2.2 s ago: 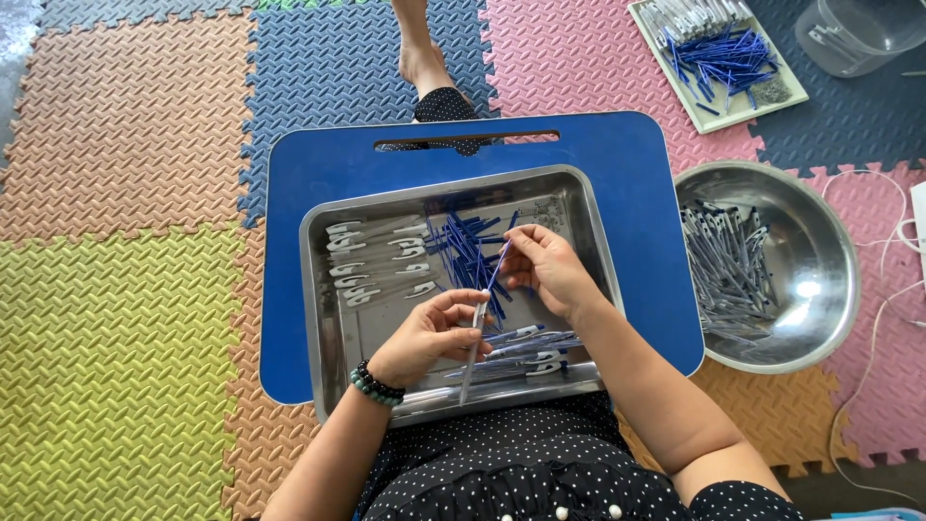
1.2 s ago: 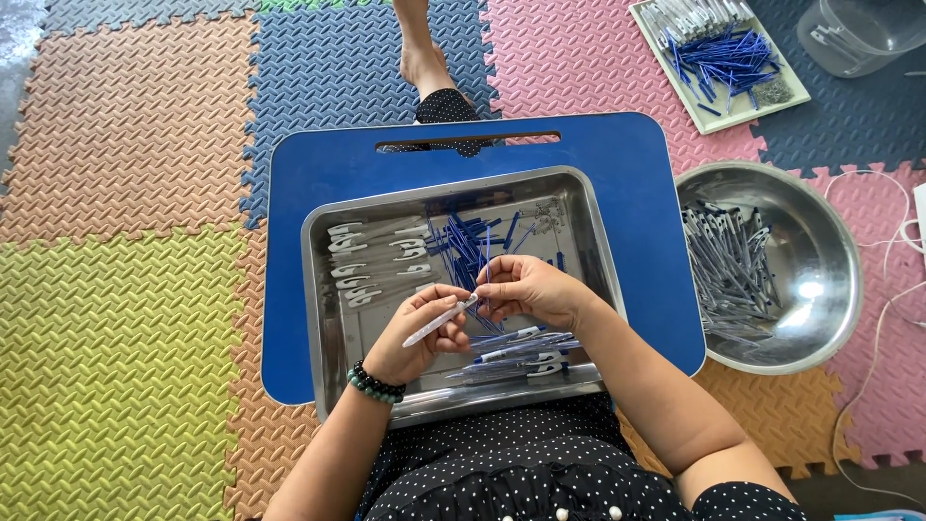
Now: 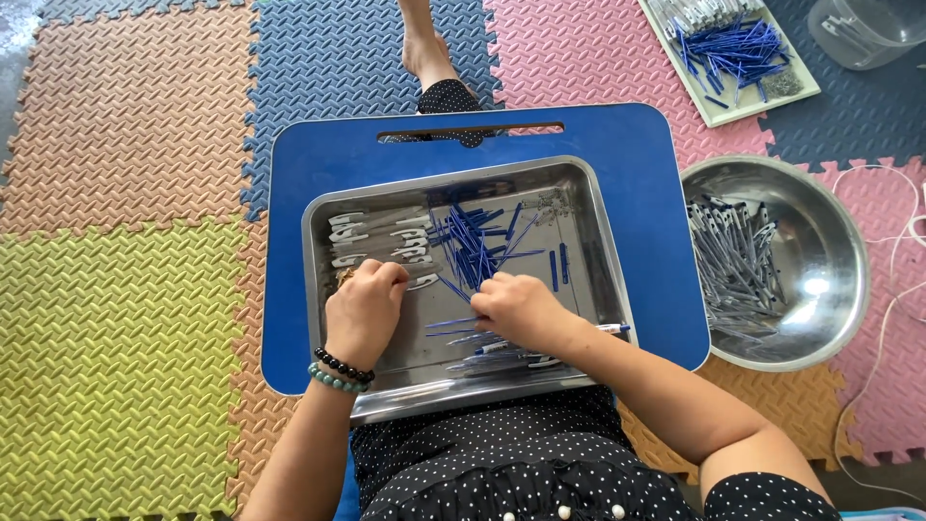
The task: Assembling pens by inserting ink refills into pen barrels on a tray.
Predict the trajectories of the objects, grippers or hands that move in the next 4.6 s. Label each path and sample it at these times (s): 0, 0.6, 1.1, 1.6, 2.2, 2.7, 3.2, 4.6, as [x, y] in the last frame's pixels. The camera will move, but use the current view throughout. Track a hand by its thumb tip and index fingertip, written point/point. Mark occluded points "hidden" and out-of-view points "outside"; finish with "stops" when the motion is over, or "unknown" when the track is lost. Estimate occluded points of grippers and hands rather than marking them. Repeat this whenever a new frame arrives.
clear pen barrel with white clip: hidden [506, 333] [503, 330] [481, 310] [482, 311] [482, 311] [482, 317] [485, 342]
thin blue ink refill: hidden [515, 237] [539, 234] [532, 270] [528, 282] [517, 311] [489, 264] [519, 244]
left hand: [402, 287]/[403, 281] [486, 327]/[481, 322] [496, 340]/[497, 331] [476, 306]/[480, 273] [477, 306]/[480, 273] [477, 307]/[477, 276] [477, 313]/[484, 280] [483, 329]/[497, 302]
right hand: [480, 325]/[486, 313] [506, 260]/[516, 262] [518, 255]/[522, 276] [491, 285]/[495, 275] [488, 301]/[494, 291] [482, 305]/[484, 302] [502, 275]/[497, 256] [512, 259]/[506, 267]

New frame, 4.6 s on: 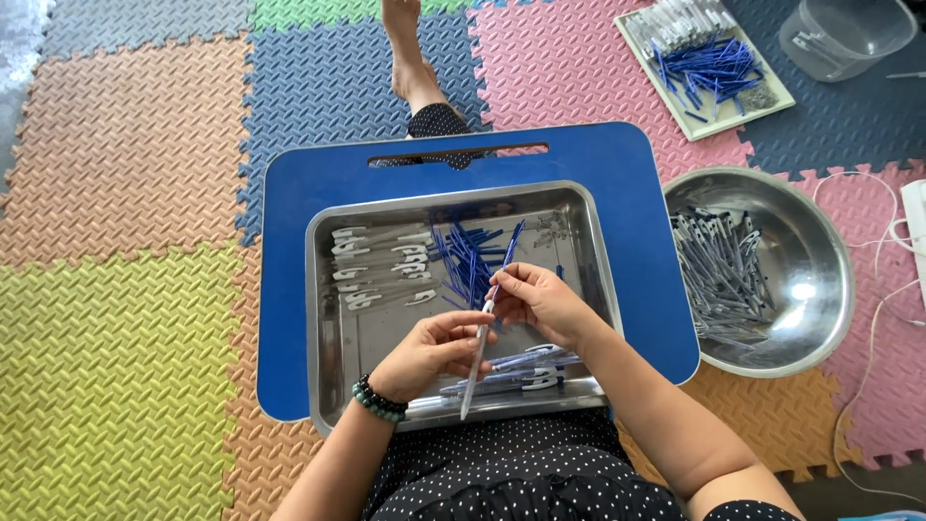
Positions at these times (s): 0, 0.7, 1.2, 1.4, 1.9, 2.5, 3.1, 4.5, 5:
clear pen barrel with white clip: [477, 355] [415, 266] hidden hidden hidden hidden hidden hidden hidden
thin blue ink refill: [508, 258] [571, 221] [577, 222] [576, 220] [575, 221] [581, 222] [551, 244] [507, 287] [489, 306]
clear pen barrel with white clip: hidden hidden hidden hidden [535, 351] [483, 283] [468, 330] [466, 328] [456, 305]
left hand: [475, 342]/[488, 315] [410, 285]/[421, 254] [400, 262]/[415, 250] [474, 312]/[489, 299] [527, 367]/[530, 350] [471, 305]/[482, 290] [466, 333]/[467, 295] [452, 290]/[452, 283] [453, 287]/[454, 283]
right hand: [502, 272]/[497, 280] [562, 229]/[565, 230] [567, 228]/[566, 229] [564, 226]/[565, 226] [562, 232]/[567, 227] [564, 234]/[570, 226] [516, 261]/[519, 255] [464, 313]/[470, 305] [455, 309]/[460, 294]

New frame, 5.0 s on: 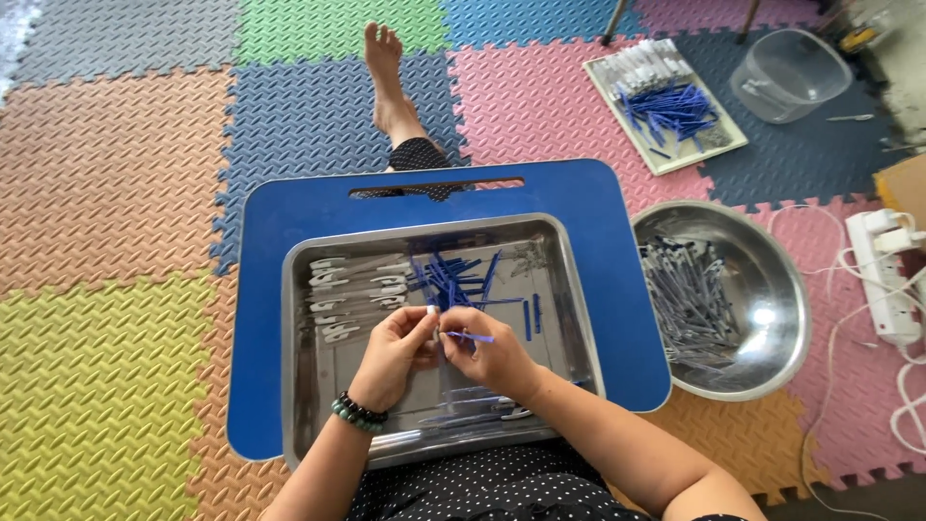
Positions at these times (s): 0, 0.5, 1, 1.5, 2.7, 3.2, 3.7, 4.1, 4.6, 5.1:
thin blue ink refill: [469, 336] [454, 304] hidden hidden hidden hidden hidden hidden hidden hidden
clear pen barrel with white clip: [437, 336] [440, 356] [444, 377] [444, 396] [395, 317] [352, 284] hidden hidden hidden hidden
thin blue ink refill: hidden hidden [462, 316] [485, 299] [527, 236] [550, 214] [504, 277] hidden hidden hidden
short blue plastic pen part: hidden hidden hidden hidden [436, 393] [436, 393] [436, 393] [442, 377] [458, 345] hidden
left hand: [434, 317]/[435, 313] [434, 323]/[441, 313] [452, 337]/[460, 334] [456, 353]/[465, 337] [384, 303]/[370, 273] [312, 290]/[310, 283] [430, 381]/[430, 377] [431, 385]/[437, 376] [444, 349]/[455, 343] [468, 365]/[474, 337]
right hand: [436, 339]/[440, 325] [460, 306]/[456, 294] [467, 292]/[460, 300] [513, 255]/[506, 260] [521, 236]/[514, 249] [540, 224]/[541, 233] [507, 295]/[512, 301] [523, 300]/[531, 297] [542, 280]/[544, 277] [499, 330]/[507, 322]

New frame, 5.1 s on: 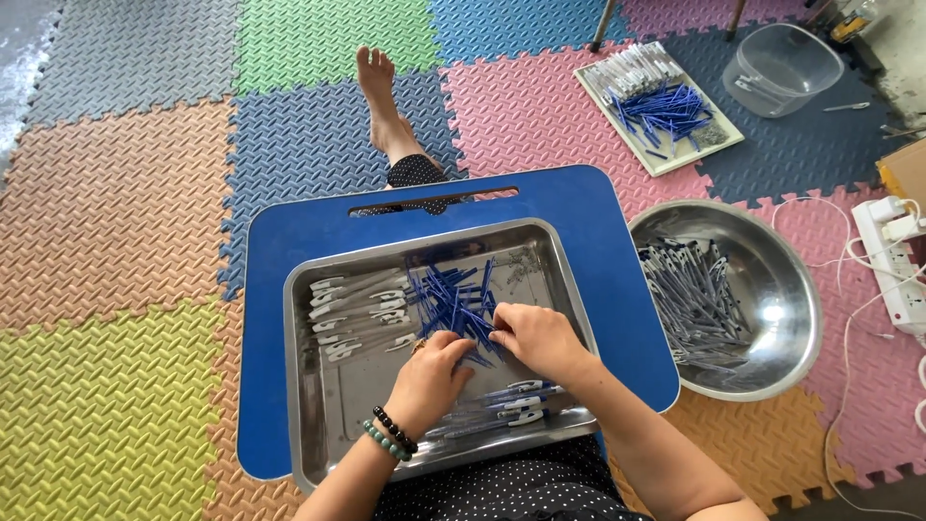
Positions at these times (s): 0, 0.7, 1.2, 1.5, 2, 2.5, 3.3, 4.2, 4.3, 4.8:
clear pen barrel with white clip: hidden [504, 400] [487, 353] [476, 344] [456, 343] [463, 352] [466, 352] [461, 345] [462, 347] [452, 348]
thin blue ink refill: hidden [489, 306] [496, 297] [502, 287] [517, 282] [510, 317] [506, 330] [501, 329] [502, 331] [501, 305]
left hand: [466, 372]/[471, 344] [487, 412]/[490, 402] [469, 372]/[478, 345] [467, 367]/[473, 347] [458, 347]/[464, 331] [459, 356]/[463, 322] [461, 350]/[457, 317] [462, 350]/[462, 321] [464, 352]/[463, 324] [451, 349]/[451, 314]
right hand: [496, 337]/[504, 328] [497, 323]/[501, 319] [497, 310]/[500, 309] [503, 305]/[505, 305] [509, 298]/[507, 304] [476, 336]/[474, 327] [462, 346]/[469, 336] [470, 345]/[470, 338] [470, 346]/[472, 340] [479, 329]/[484, 269]

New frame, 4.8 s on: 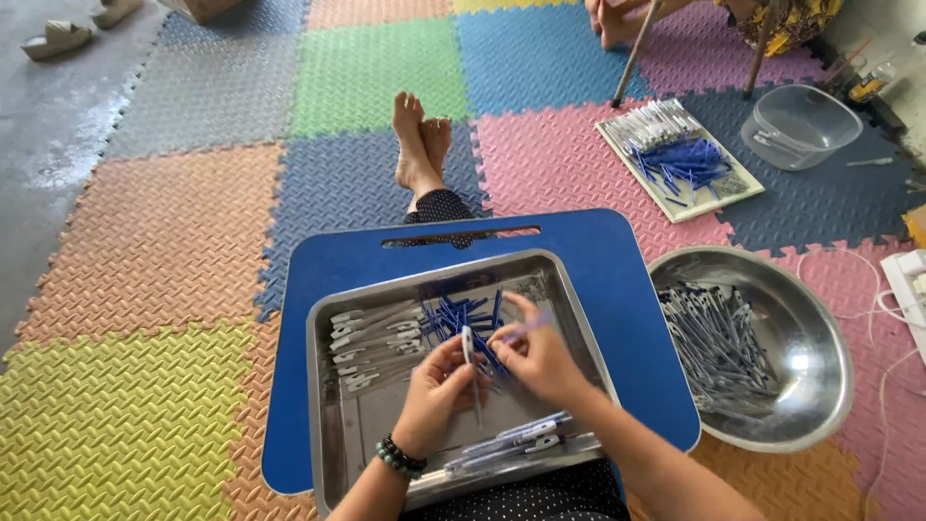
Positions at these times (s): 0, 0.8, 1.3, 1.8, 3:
clear pen barrel with white clip: [472, 370] [470, 364] [463, 379] [474, 398] [453, 399]
thin blue ink refill: [521, 330] [491, 310] [502, 308] [482, 335] [493, 330]
left hand: [471, 371]/[472, 337] [470, 371]/[479, 348] [462, 371]/[459, 324] [469, 368]/[483, 348] [462, 367]/[478, 362]
right hand: [499, 352]/[506, 295] [485, 313]/[479, 321] [494, 308]/[492, 310] [485, 325]/[471, 338] [494, 327]/[485, 332]

